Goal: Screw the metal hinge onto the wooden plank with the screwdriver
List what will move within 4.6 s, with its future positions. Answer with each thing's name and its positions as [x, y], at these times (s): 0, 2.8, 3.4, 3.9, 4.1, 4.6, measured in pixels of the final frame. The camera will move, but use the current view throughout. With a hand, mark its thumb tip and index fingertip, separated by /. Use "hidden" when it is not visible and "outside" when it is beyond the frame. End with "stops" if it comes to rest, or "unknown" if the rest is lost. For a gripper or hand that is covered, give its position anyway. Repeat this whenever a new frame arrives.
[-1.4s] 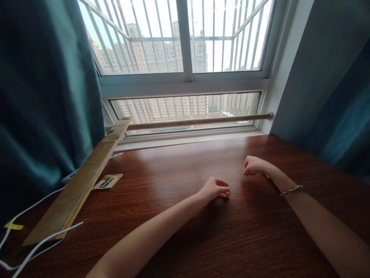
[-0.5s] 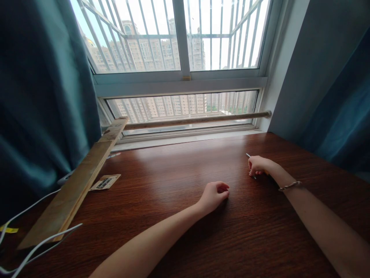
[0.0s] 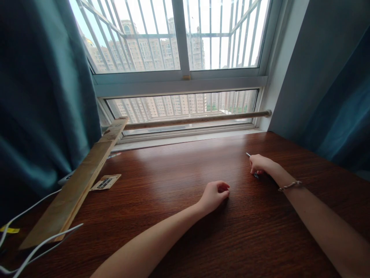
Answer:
long wooden plank: [88, 170] [164, 157] [202, 164] [197, 169] stops
left hand: [230, 193]/[231, 190] [157, 163]/[164, 168] [196, 183]/[194, 174] [193, 188]/[191, 180] [193, 189]/[192, 181] [136, 173]/[126, 166]
right hand: [252, 174]/[252, 171] [173, 179]/[175, 177] [212, 186]/[211, 184] [208, 189]/[205, 187] [206, 190]/[203, 188] [211, 183]/[213, 176]

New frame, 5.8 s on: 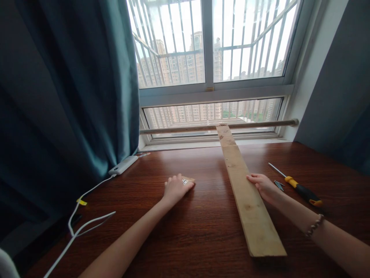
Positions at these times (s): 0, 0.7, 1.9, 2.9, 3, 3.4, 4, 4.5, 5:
long wooden plank: [240, 181] [252, 186] [240, 168] [241, 167] [241, 167] [243, 168] [242, 169] [240, 161] [240, 161]
small square wood piece: [186, 182] [208, 186] [201, 182] [205, 178] stops
metal hinge: [185, 182] [206, 189] [200, 189] [202, 191] [202, 191] [203, 192] [200, 193] [200, 187] [222, 180]
left hand: [193, 183]/[183, 179] [214, 194]/[201, 187] [199, 203]/[201, 190] [201, 201]/[203, 189] [201, 201]/[204, 190] [201, 200]/[202, 191] [200, 204]/[201, 191] [200, 198]/[200, 186] [226, 188]/[222, 182]
right hand: [245, 178]/[241, 177] [257, 183]/[253, 182] [246, 168]/[242, 167] [249, 172]/[246, 172] [249, 172]/[246, 172] [250, 172]/[247, 173] [250, 170]/[247, 173] [262, 158]/[261, 156] [223, 194]/[218, 189]

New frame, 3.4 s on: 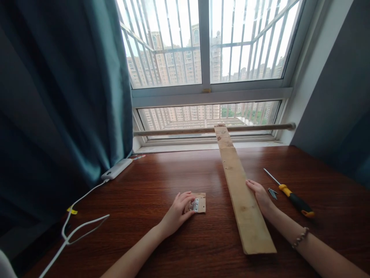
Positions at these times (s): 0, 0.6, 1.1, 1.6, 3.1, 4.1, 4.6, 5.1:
small square wood piece: [198, 202] [198, 202] [198, 202] [198, 202] [198, 202] [199, 199] [201, 191] [202, 192]
metal hinge: [195, 205] [193, 207] [192, 203] [213, 202] [205, 188] [226, 182] [224, 188] [213, 196]
left hand: [194, 211]/[196, 200] [193, 215]/[195, 201] [193, 210]/[193, 197] [218, 204]/[215, 195] [209, 196]/[205, 184] [204, 223]/[203, 195] [209, 205]/[205, 186] [210, 207]/[207, 184]
right hand: [245, 182]/[241, 182] [245, 180]/[242, 183] [257, 170]/[256, 166] [216, 210]/[210, 205] [246, 191]/[240, 188] [224, 177]/[226, 178] [220, 186]/[223, 184] [209, 193]/[212, 192]

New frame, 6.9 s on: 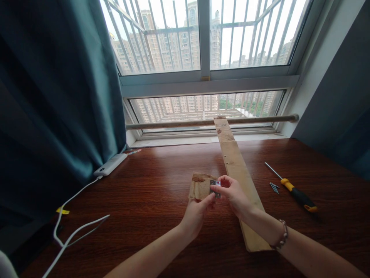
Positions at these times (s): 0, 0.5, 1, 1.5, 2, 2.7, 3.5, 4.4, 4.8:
small square wood piece: [202, 188] [210, 162] [214, 159] stops
metal hinge: [215, 188] [219, 160] [224, 157] stops
left hand: [215, 194]/[215, 192] [221, 163]/[218, 165] [226, 161]/[225, 161] [227, 162]/[226, 161] [226, 163]/[223, 162] [226, 163]/[223, 163] [225, 163]/[223, 164] [226, 163]/[223, 161] [226, 163]/[223, 160]
right hand: [212, 186]/[219, 186] [233, 159]/[232, 157] [231, 170]/[224, 168] [231, 170]/[225, 170] [260, 169]/[269, 181] [293, 194]/[294, 186] [276, 184]/[276, 187] [225, 154]/[224, 153] [224, 155]/[222, 156]

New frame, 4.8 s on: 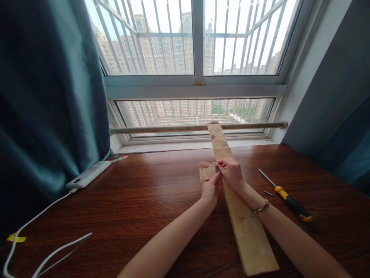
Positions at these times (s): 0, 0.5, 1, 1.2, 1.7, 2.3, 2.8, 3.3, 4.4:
small metal screw: hidden hidden [278, 221] [278, 221] [270, 219] [264, 203] [226, 164] [223, 164] [220, 164]
right hand: [219, 164]/[216, 164] [216, 164]/[220, 168] [238, 151]/[240, 148] [257, 179]/[258, 182] [268, 225]/[268, 226] [270, 209]/[267, 213] [225, 163]/[225, 163] [223, 162]/[224, 162] [220, 163]/[219, 161]

